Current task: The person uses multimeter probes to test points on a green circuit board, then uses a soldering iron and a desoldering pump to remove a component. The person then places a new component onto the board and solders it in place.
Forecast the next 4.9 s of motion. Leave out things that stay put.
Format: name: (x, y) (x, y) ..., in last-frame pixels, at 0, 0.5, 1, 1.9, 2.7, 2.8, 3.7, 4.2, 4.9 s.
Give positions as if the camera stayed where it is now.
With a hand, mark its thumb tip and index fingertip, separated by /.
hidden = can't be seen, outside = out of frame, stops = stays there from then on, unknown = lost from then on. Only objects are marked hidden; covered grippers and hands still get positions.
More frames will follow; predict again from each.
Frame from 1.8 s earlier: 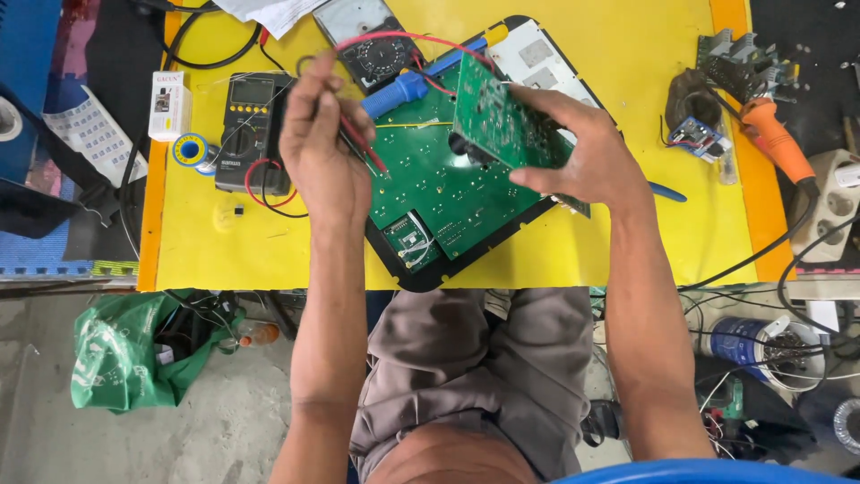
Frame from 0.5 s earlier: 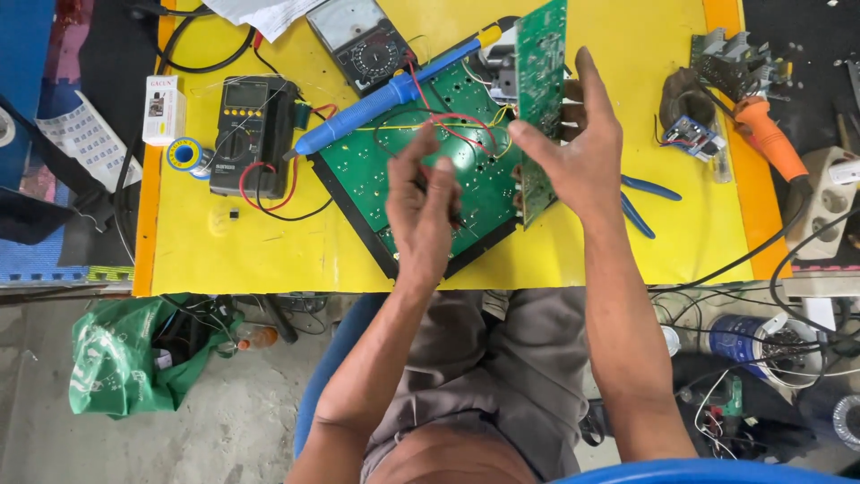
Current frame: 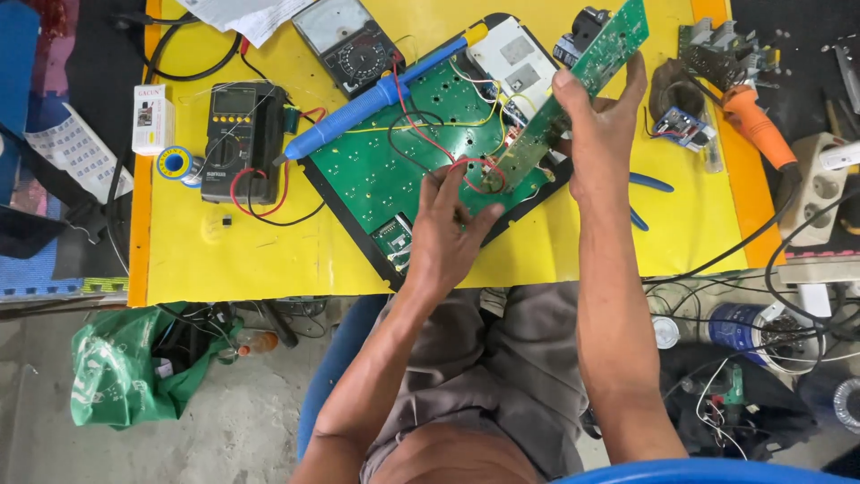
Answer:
small green circuit board: (575, 91) (567, 82) (557, 85) (545, 86) (544, 86) (543, 85) (543, 87) (530, 76) (518, 111)
large green circuit board on black panel: (430, 151) (430, 151) (430, 151) (430, 151) (430, 151) (430, 151) (445, 147) (431, 114) (427, 110)
red and black multimeter probes: (460, 186) (500, 122) (482, 113) (327, 9) (259, 11) stops
blue desoldering pump with yellow cap: (382, 93) (382, 93) (382, 93) (306, 39) (209, 20) stops
black analog multimeter: (348, 43) (348, 43) (348, 43) (348, 43) (338, 22) (312, 5) outside stops
left hand: (497, 208)/(468, 163) (488, 124)/(498, 107) (451, 154)/(441, 133) (320, 50)/(298, 38) (388, 58)/(384, 33) (360, 47)/(364, 29) (367, 212)/(338, 198) (325, 145)/(310, 121) (305, 98)/(302, 74)
right hand: (565, 74)/(638, 54) (623, 61)/(613, 86) (605, 72)/(609, 90) (592, 74)/(593, 96) (592, 72)/(593, 96) (593, 72)/(593, 96) (593, 70)/(589, 86) (582, 79)/(580, 94) (559, 146)/(559, 160)

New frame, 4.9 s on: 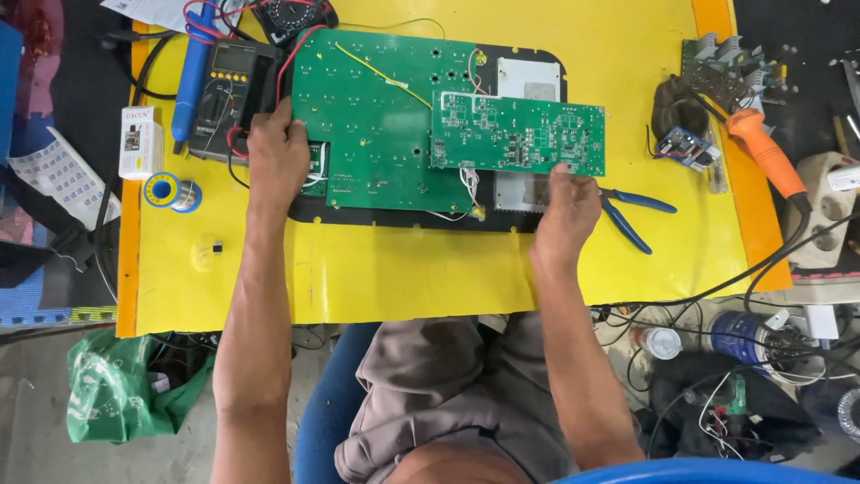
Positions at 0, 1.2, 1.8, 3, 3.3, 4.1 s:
small green circuit board: (517, 134) (528, 143) (529, 145) (531, 147) (534, 149) (537, 176)
large green circuit board on black panel: (423, 130) (425, 136) (425, 136) (429, 135) (431, 134) (438, 145)
left hand: (297, 122)/(293, 96) (509, 187)/(537, 91) (444, 148)/(414, 91) (315, 134)/(288, 124) (324, 138)/(290, 130) (449, 167)/(440, 126)
right hand: (561, 171)/(561, 184) (618, 207)/(620, 192) (595, 173)/(586, 186) (599, 186)/(584, 180) (604, 193)/(589, 181) (602, 205)/(598, 190)

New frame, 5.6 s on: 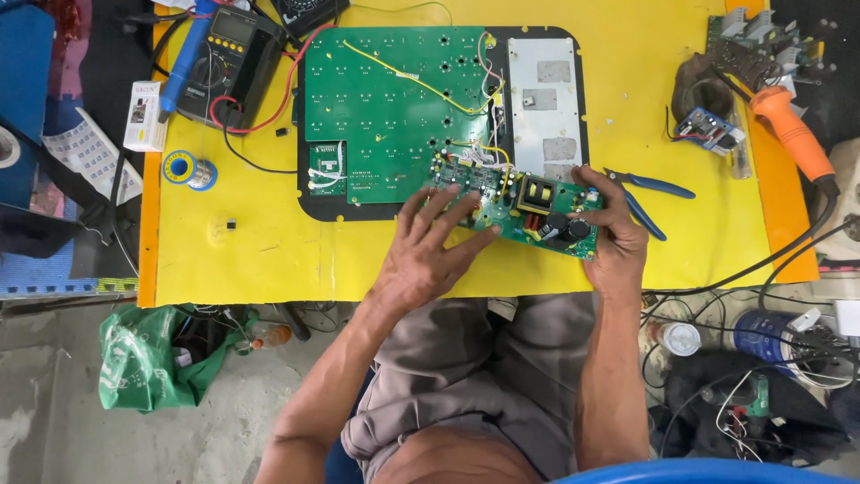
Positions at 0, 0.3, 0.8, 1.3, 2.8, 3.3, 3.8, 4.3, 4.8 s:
small green circuit board: (515, 204) (515, 206) (518, 203) (536, 135) (552, 158) (530, 155) (476, 146) stops
large green circuit board on black panel: (441, 122) (441, 122) (441, 122) (441, 122) (456, 151) (463, 117) (446, 101) (435, 91) (435, 91)
left hand: (475, 240)/(499, 230) (479, 228)/(499, 227) (456, 210)/(467, 187) (485, 87)/(478, 85) (350, 202)/(335, 203) (336, 119)/(321, 105) (320, 48)/(316, 36) (261, 23)/(211, 6) (179, 89)/(117, 80)
right hand: (571, 219)/(571, 217) (571, 219)/(572, 218) (578, 218)/(579, 210) (593, 160)/(617, 147) (615, 186)/(626, 190) (568, 221)/(580, 226) (490, 232)/(509, 234) (477, 244)/(497, 255) (478, 246)/(502, 273)

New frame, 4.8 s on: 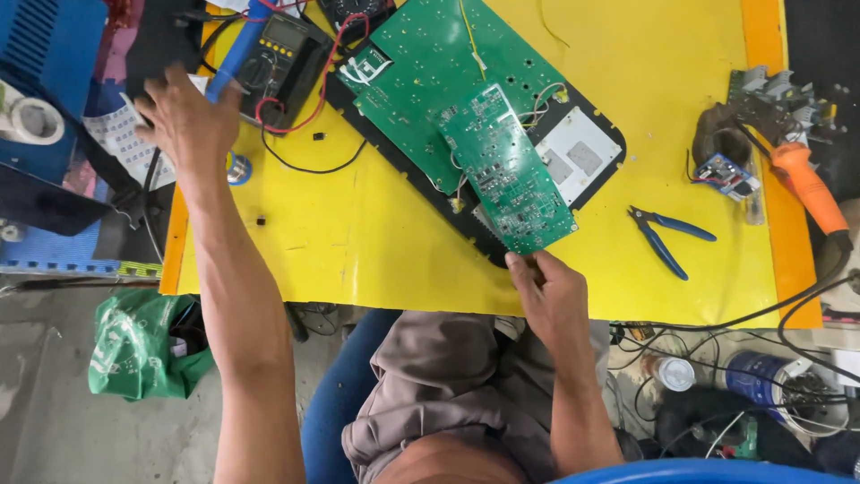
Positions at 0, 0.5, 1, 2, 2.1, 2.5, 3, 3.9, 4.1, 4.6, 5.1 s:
blue spool of solder wire: (235, 168) (169, 166) (386, 280) (315, 192) stops
orange soldering iron: (800, 177) (800, 177) (800, 177) (800, 177) (800, 177) (800, 177) (807, 177) (593, 243) (585, 235) stops
left hand: (235, 85)/(177, 71) (178, 152)/(149, 135) (401, 298)/(407, 289) (473, 220)/(482, 183) (465, 211)/(481, 202) (504, 264)/(510, 256) (491, 187)/(485, 187) (484, 181)/(480, 183) (484, 180)/(480, 182) (484, 181)/(481, 184) (475, 178)/(473, 180)
right hand: (509, 263)/(528, 291) (462, 252)/(464, 261) (381, 199)/(356, 162) (442, 273)/(443, 296) (441, 279)/(430, 267) (526, 255)/(518, 256) (826, 195)/(809, 176) (576, 229)/(587, 224) (572, 221)/(581, 218) stops

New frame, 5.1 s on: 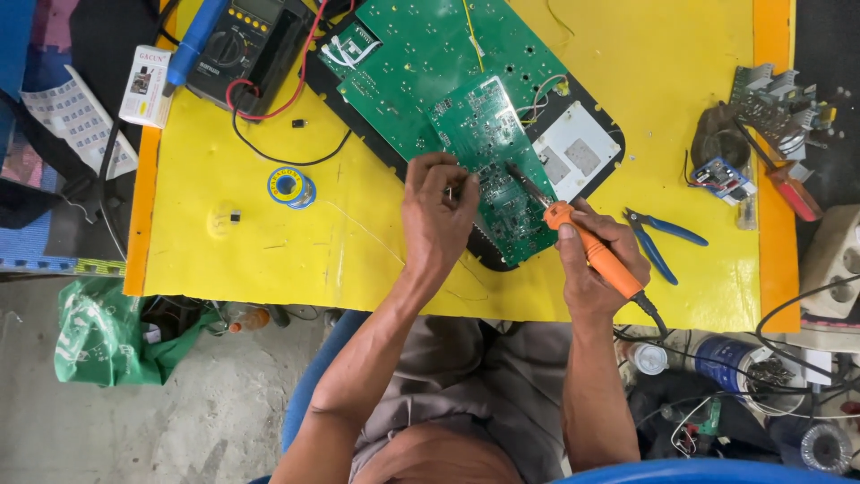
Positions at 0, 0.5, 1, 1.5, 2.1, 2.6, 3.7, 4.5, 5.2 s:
blue desoldering pump with yellow cap: (203, 27) (212, 0) hidden hidden (452, 328) (461, 266) (441, 80) (453, 98) (473, 297)
orange soldering iron: (578, 238) (641, 289) (640, 281) (639, 277) (583, 277) (638, 251) (586, 235) (596, 238) (583, 278)
left hand: (467, 178)/(465, 180) (195, 25)/(190, 15) unknown
right hand: (569, 229)/(582, 224) (637, 282)/(642, 274) (636, 276)/(641, 275) (637, 272)/(639, 272) (589, 304)/(569, 252) (618, 258)/(617, 235) (578, 231)/(580, 219) (585, 233)/(586, 223) (571, 304)/(559, 253)

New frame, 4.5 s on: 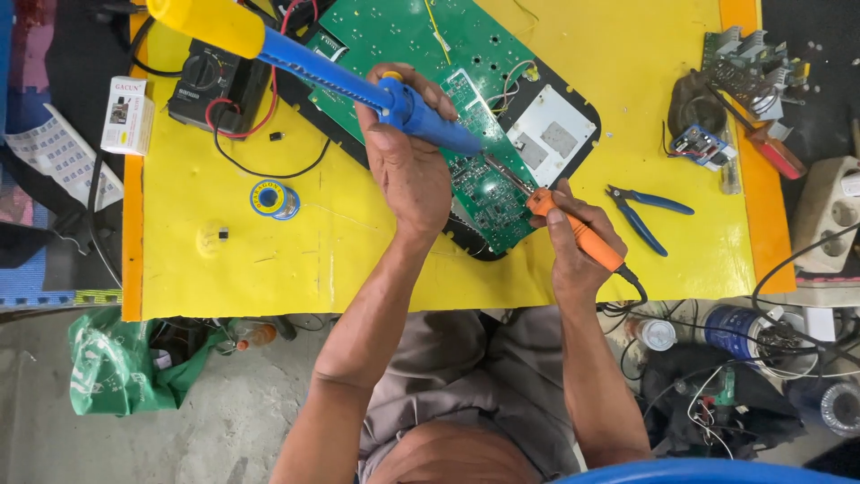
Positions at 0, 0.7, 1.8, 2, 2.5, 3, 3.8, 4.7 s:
blue desoldering pump with yellow cap: (376, 94) (445, 288) (476, 234) (483, 222) (457, 205) (371, 177) (494, 233) (462, 113)
orange soldering iron: (560, 218) (530, 255) (613, 221) (549, 221) (547, 222) (557, 222) (542, 207) (574, 216)
left hand: (372, 136)/(397, 82) (473, 306)/(482, 278) (485, 270)/(476, 256) (493, 259)/(485, 250) (486, 250)/(482, 242) (424, 201)/(420, 202) (481, 238)/(469, 187) (463, 152)/(447, 140)
right hand: (559, 215)/(560, 205) (544, 285)/(529, 237) (591, 229)/(616, 210) (505, 239)/(553, 210) (510, 243)/(546, 214) (525, 247)/(556, 210) (518, 214)/(537, 194) (557, 209)/(567, 201)

